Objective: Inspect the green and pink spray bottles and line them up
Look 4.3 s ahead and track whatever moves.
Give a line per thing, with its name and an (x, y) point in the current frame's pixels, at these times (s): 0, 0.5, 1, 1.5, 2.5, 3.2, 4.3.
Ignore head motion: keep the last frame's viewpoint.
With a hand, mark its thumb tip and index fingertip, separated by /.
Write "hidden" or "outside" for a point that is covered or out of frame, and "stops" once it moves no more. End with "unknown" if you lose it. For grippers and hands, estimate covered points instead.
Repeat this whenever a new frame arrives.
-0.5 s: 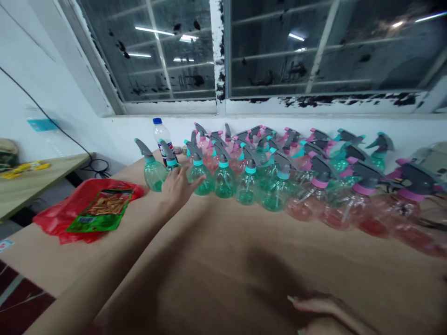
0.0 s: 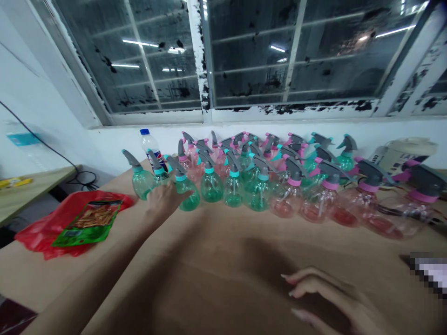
green spray bottle with grey and teal trigger: (185, 189) (252, 243) (333, 263) (327, 248) (330, 249) (335, 244) (336, 245)
left hand: (192, 189)/(175, 187) (262, 259)/(234, 239) (354, 311)/(299, 245) (276, 251)/(277, 232) stops
right hand: (298, 311)/(294, 303) (270, 266)/(269, 218) (320, 236)/(321, 230) (314, 230)/(309, 216) (317, 233)/(312, 225) (325, 229)/(319, 224) (323, 227)/(320, 230)

